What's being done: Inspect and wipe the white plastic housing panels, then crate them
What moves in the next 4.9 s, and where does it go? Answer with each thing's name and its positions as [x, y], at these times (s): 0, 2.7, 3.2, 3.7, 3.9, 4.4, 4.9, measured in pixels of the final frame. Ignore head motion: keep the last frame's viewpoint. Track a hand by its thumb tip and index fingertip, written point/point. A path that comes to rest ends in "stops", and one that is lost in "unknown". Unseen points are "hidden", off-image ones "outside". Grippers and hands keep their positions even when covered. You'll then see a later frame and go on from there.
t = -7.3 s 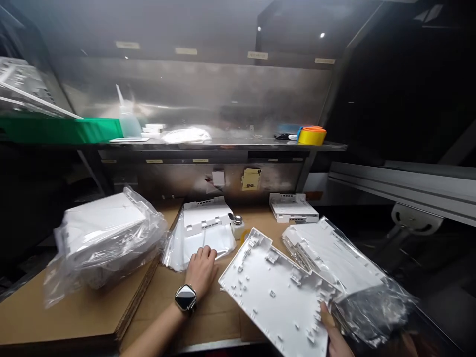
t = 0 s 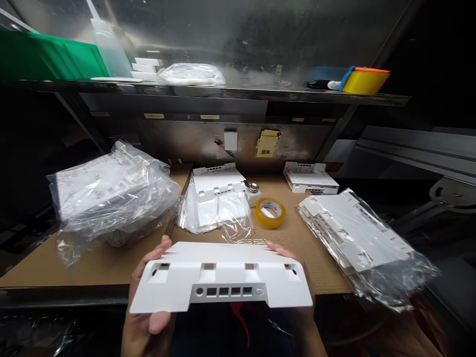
white plastic housing panel: [222, 276] hidden [195, 270] [189, 270] [196, 268] [209, 263] [209, 267]
small white wiping sponge: [269, 211] [213, 279] [204, 292] [206, 284] [210, 276] [277, 261] [236, 283]
right hand: [275, 272]/[277, 253] [216, 288]/[213, 286] [214, 298]/[211, 293] [208, 296]/[203, 295] [218, 285]/[213, 286] [274, 267]/[277, 262] [235, 293]/[231, 283]

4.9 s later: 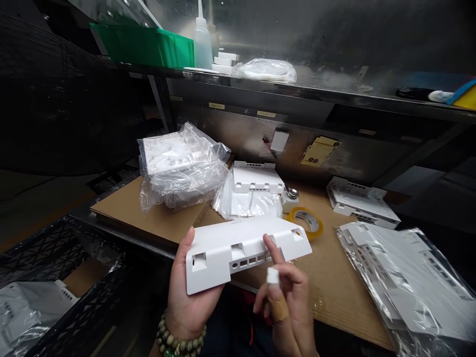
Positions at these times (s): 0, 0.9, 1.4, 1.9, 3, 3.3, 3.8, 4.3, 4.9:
white plastic housing panel: [245, 252] [249, 260] [252, 266] [249, 248] [242, 231] [237, 224] [240, 225] [243, 234] [248, 236]
small white wiping sponge: [273, 277] [357, 287] [339, 272] [365, 280] [310, 197] [296, 191] [248, 238] [262, 240] [267, 234]
right hand: [274, 284]/[270, 274] [366, 280]/[357, 272] [345, 269]/[321, 259] [373, 272]/[355, 266] [305, 195]/[303, 196] [294, 188]/[297, 191] [260, 237]/[258, 234] [258, 253]/[255, 253] [274, 236]/[270, 236]

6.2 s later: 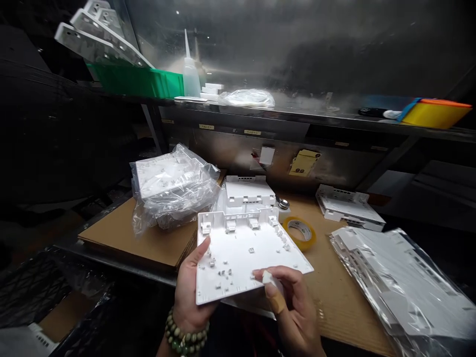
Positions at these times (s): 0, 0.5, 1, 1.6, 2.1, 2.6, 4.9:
white plastic housing panel: [247, 254] [238, 252] [216, 259] [216, 273] [221, 293] [237, 293] outside
small white wiping sponge: [269, 281] [223, 308] [295, 268] [291, 262] [282, 246] [225, 241] [296, 232]
left hand: [209, 236]/[232, 226] [219, 239]/[223, 227] [179, 244]/[202, 224] [174, 258]/[203, 239] [184, 287]/[192, 261] [237, 275]/[225, 244] [129, 356]/[123, 342]
right hand: [275, 286]/[272, 275] [229, 313]/[222, 305] [296, 276]/[293, 269] [299, 268]/[295, 261] [293, 253]/[291, 245] [239, 247]/[233, 237] unknown

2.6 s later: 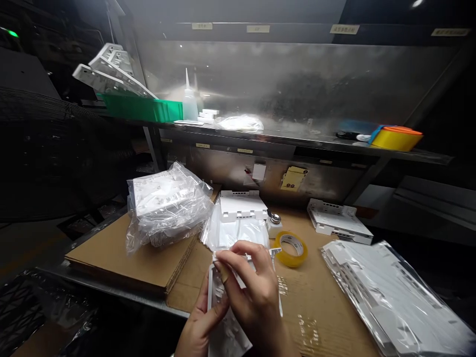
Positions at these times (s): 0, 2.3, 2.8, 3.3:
white plastic housing panel: [227, 312] outside outside [262, 346]
small white wiping sponge: [216, 258] [289, 246] stops
red air blow gun: [243, 346] [243, 346] outside hidden
left hand: [227, 293]/[217, 262] outside unknown

